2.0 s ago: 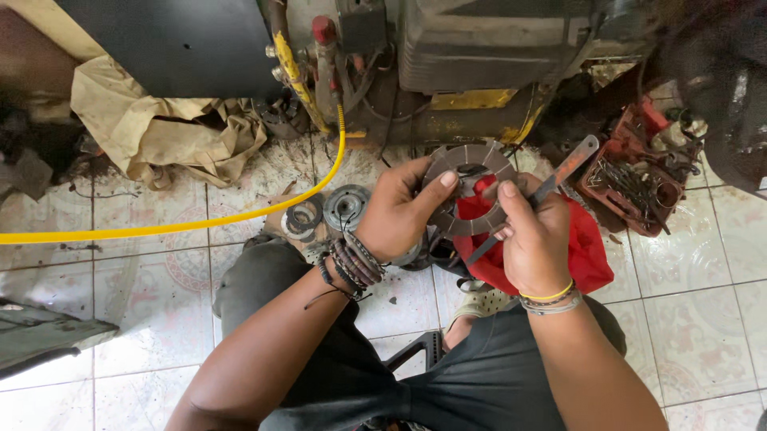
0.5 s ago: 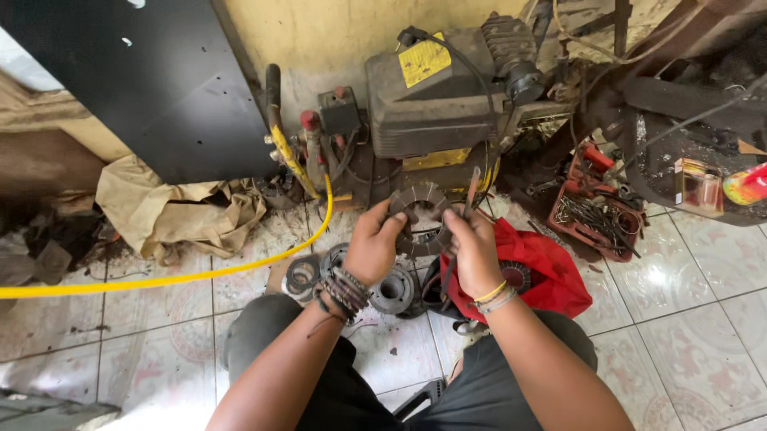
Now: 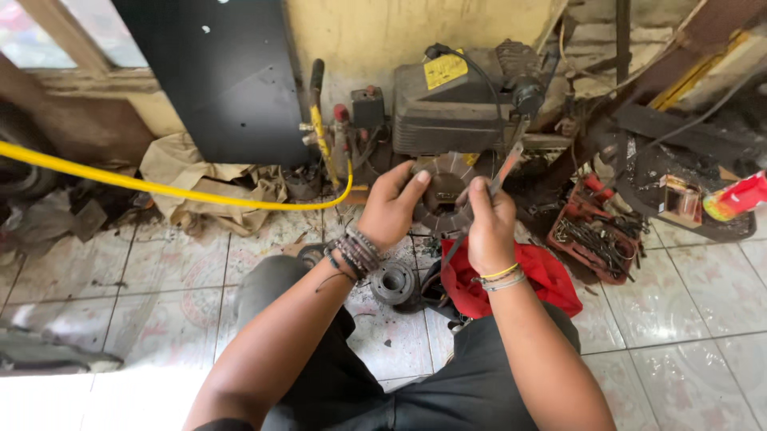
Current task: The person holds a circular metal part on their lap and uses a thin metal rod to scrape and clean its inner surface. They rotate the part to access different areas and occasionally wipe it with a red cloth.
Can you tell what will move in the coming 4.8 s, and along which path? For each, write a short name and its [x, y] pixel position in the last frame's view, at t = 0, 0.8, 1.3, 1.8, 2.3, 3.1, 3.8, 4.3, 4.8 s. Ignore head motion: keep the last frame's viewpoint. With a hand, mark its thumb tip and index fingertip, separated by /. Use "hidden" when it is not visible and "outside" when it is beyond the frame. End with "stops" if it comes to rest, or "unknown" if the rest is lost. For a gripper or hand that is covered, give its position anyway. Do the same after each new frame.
ring-shaped grooved clutch plate: [445, 192] [438, 181] [416, 191] [413, 176] [415, 175] [417, 172] [509, 213] [511, 296] [510, 305]
thin hacksaw blade: [489, 198] [508, 202] [478, 220] [464, 220] [460, 215] [467, 220] [559, 280] [545, 366] [547, 371]
left hand: [425, 171]/[434, 191] [416, 177]/[427, 175] [391, 153]/[402, 186] [382, 150]/[397, 194] [381, 138]/[390, 188] [388, 142]/[389, 186] [498, 173]/[500, 192] [527, 265]/[509, 268] [527, 288]/[514, 269]
right hand: [477, 179]/[460, 199] [486, 182]/[483, 180] [486, 208]/[462, 246] [469, 211]/[441, 247] [470, 214]/[478, 251] [454, 217]/[453, 239] [567, 288]/[580, 240] [550, 385]/[550, 340] [548, 394]/[547, 340]

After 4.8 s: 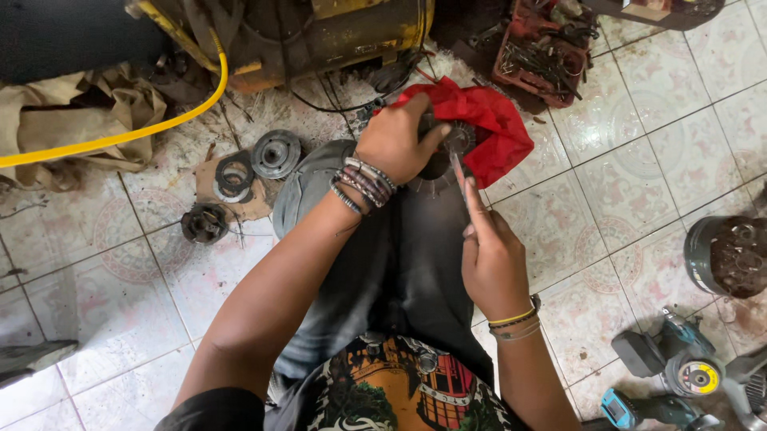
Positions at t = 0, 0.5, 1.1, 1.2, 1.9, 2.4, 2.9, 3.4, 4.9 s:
ring-shaped grooved clutch plate: [434, 156] [411, 173] [381, 167] [383, 163] [427, 165] [437, 182] stops
thin hacksaw blade: [470, 206] [470, 220] [487, 180] [485, 172] [468, 221] [452, 223] [449, 228] stops
left hand: [446, 132]/[431, 117] [410, 152]/[382, 149] [373, 144]/[360, 135] [378, 138]/[363, 136] [465, 144]/[451, 133] [475, 158]/[454, 143] [468, 155]/[459, 142] [466, 155]/[454, 147] [463, 163]/[451, 146]
right hand: [474, 228]/[465, 175] [477, 234]/[453, 201] [439, 179]/[440, 177] [430, 174]/[437, 174] [469, 240]/[476, 194] [451, 244]/[458, 197] [444, 245]/[456, 200] [444, 249]/[449, 211] [446, 256]/[443, 212]

